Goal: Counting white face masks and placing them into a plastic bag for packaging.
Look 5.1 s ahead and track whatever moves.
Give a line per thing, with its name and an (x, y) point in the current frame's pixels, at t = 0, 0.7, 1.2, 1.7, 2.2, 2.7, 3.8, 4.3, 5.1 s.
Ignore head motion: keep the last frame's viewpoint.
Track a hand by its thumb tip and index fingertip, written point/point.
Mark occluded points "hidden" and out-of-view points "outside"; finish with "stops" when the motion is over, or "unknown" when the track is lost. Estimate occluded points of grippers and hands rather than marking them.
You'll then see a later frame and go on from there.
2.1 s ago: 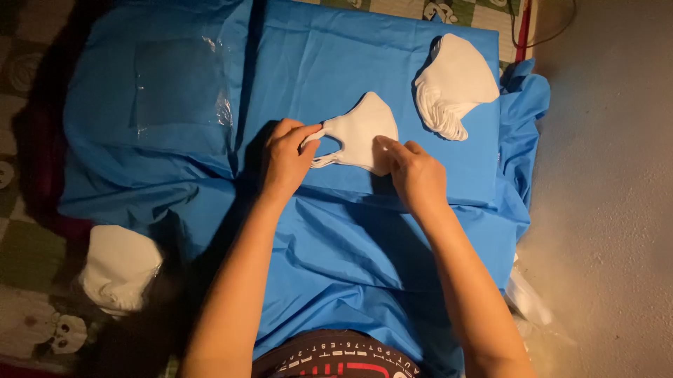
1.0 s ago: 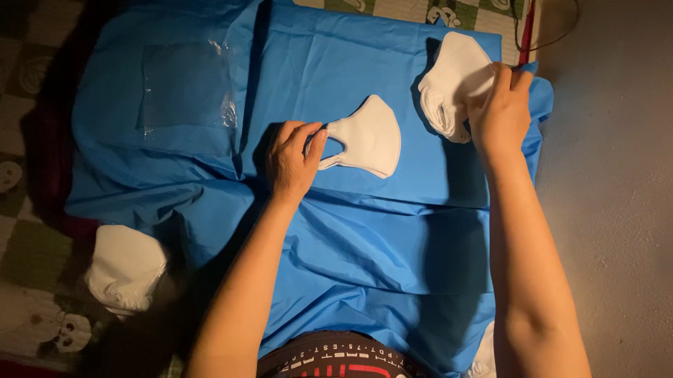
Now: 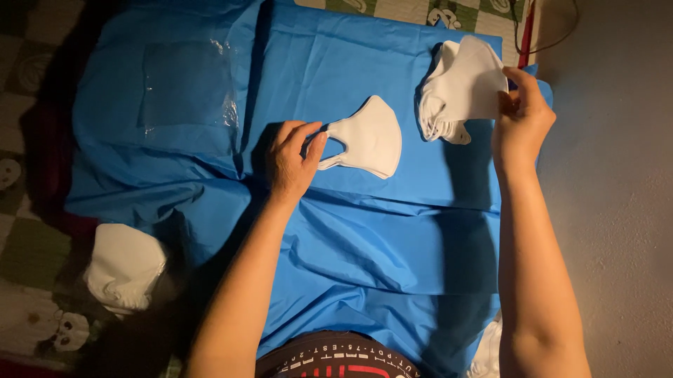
white face mask: (470, 82) (464, 91) (386, 127) (369, 136) (370, 135) (371, 137) hidden hidden hidden
white face mask: hidden hidden (469, 84) (469, 84) (469, 84) (469, 84) (399, 111) (374, 133) (371, 133)
left hand: (322, 134)/(319, 125) (323, 136)/(317, 118) (328, 134)/(326, 109) (324, 141)/(323, 123) (328, 141)/(320, 125) (313, 129)/(312, 122) (357, 153)/(356, 131) (326, 130)/(326, 111) (329, 137)/(322, 121)
right hand: (506, 99)/(504, 74) (498, 105)/(506, 102) (420, 144)/(438, 115) (401, 156)/(393, 136) (396, 156)/(397, 144) (484, 110)/(522, 86) (441, 143)/(464, 97) (403, 165)/(400, 140) (411, 155)/(409, 137)

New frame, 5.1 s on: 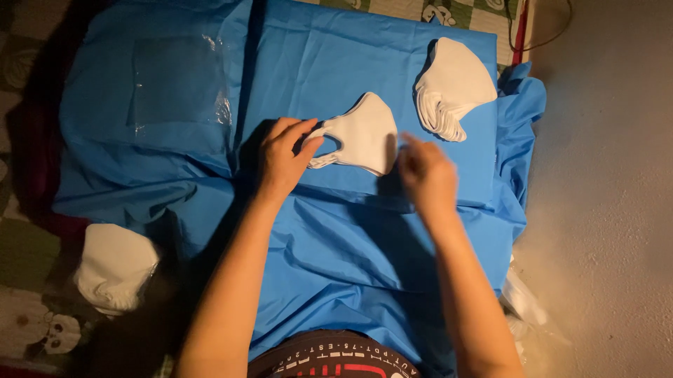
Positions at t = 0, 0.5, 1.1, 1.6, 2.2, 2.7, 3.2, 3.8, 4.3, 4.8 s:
white face mask: (459, 79) (459, 79) (451, 71) (450, 70) (445, 76) (383, 114) (365, 132) stops
left hand: (322, 137)/(315, 121) (310, 127)/(309, 116) (308, 128)/(310, 117) (308, 128)/(310, 116) (312, 130)/(307, 115) (334, 136)/(327, 106) (316, 137)/(316, 120) (318, 131)/(306, 113) (298, 123)/(303, 115) (298, 123)/(303, 115)
right hand: (404, 155)/(402, 137) (478, 95)/(495, 76) (469, 94)/(485, 58) (475, 92)/(486, 50) (477, 79)/(475, 76) (412, 131)/(426, 100) (395, 151)/(392, 128) (404, 138)/(408, 121) (460, 93)/(491, 54) (460, 95)/(482, 54)

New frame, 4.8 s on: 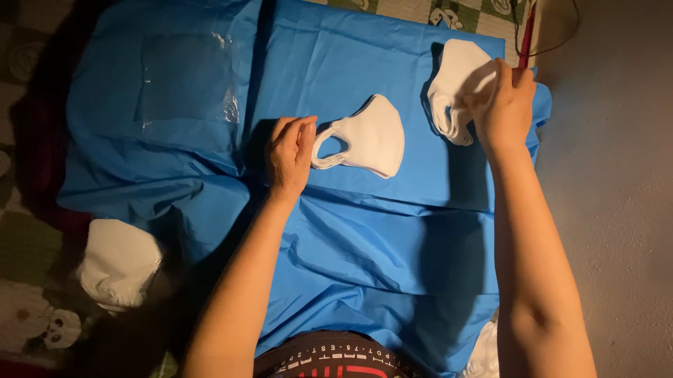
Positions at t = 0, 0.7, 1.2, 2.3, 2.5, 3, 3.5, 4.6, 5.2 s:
white face mask: (462, 78) (441, 97) (385, 130) (373, 137) (373, 137) (373, 137) (373, 137) hidden hidden
white face mask: hidden (474, 82) (474, 82) (474, 82) (474, 82) (464, 82) (463, 82) (373, 135) (373, 130)
left hand: (309, 127)/(314, 118) (310, 133)/(310, 113) (322, 129)/(322, 107) (320, 126)/(317, 115) (315, 125)/(319, 117) (314, 127)/(317, 117) (319, 126)/(317, 119) (327, 140)/(325, 119) (328, 141)/(327, 119)
right hand: (471, 103)/(495, 62) (475, 113)/(480, 108) (408, 147)/(430, 114) (458, 115)/(468, 99) (477, 101)/(504, 63) (464, 101)/(492, 64) (486, 85)/(490, 84) (403, 151)/(403, 128) (426, 135)/(432, 137)

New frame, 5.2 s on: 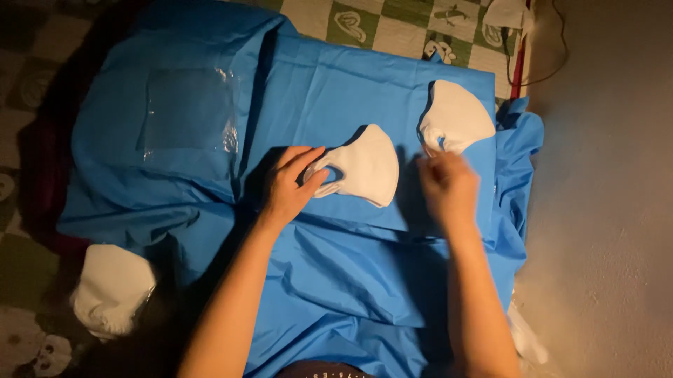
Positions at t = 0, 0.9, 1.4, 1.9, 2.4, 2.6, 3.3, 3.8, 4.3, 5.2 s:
white face mask: (457, 116) (457, 116) (449, 104) (451, 104) (460, 109) (462, 104) (461, 112) (469, 113) (396, 124) (360, 156)
left hand: (325, 168)/(323, 147) (315, 160)/(316, 146) (324, 156)/(322, 147) (319, 154)/(321, 142) (313, 154)/(317, 143) (311, 155)/(314, 142) (320, 162)/(318, 144) (317, 162)/(316, 141) (340, 159)/(336, 134) (315, 163)/(316, 143)
right hand: (420, 161)/(427, 162) (452, 134)/(477, 113) (455, 123)/(476, 110) (455, 126)/(474, 116) (470, 138)/(481, 137) (477, 136)/(487, 136) (469, 141)/(478, 109) (488, 131)/(495, 113) (416, 159)/(426, 131) (387, 188)/(382, 157)

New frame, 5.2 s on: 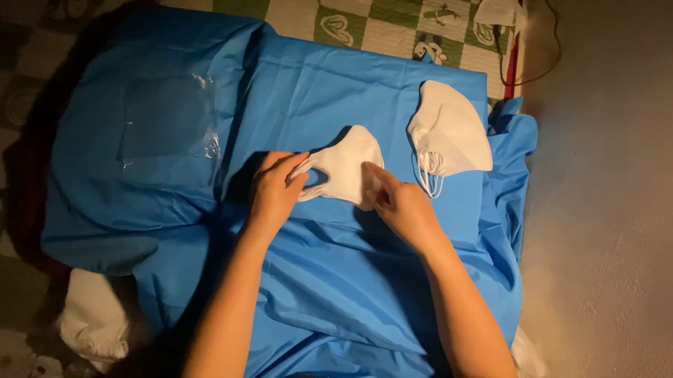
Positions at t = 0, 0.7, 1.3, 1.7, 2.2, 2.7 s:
white face mask: (452, 130) (452, 130) (450, 130) (425, 158) (359, 162) (353, 165)
left hand: (305, 174)/(306, 153) (307, 169)/(301, 148) (307, 170)/(302, 150) (332, 183)/(318, 141) (305, 161)/(303, 139) (309, 170)/(307, 150)
right hand: (379, 199)/(373, 167) (469, 158)/(512, 129) (477, 155)/(500, 134) (451, 171)/(460, 161) (386, 180)/(396, 147) (379, 188)/(377, 166)

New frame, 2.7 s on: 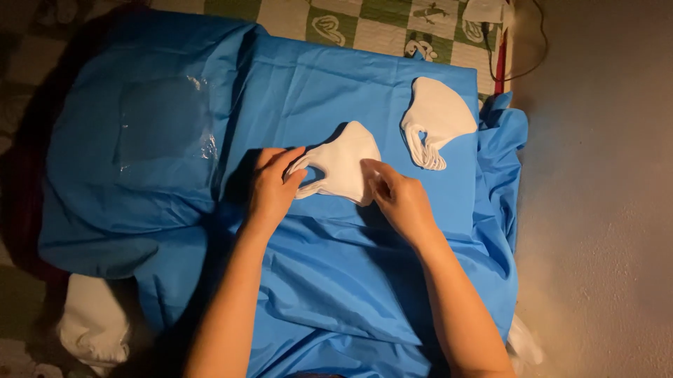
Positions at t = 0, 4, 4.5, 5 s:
left hand: (303, 170)/(301, 150) (293, 165)/(288, 148) stops

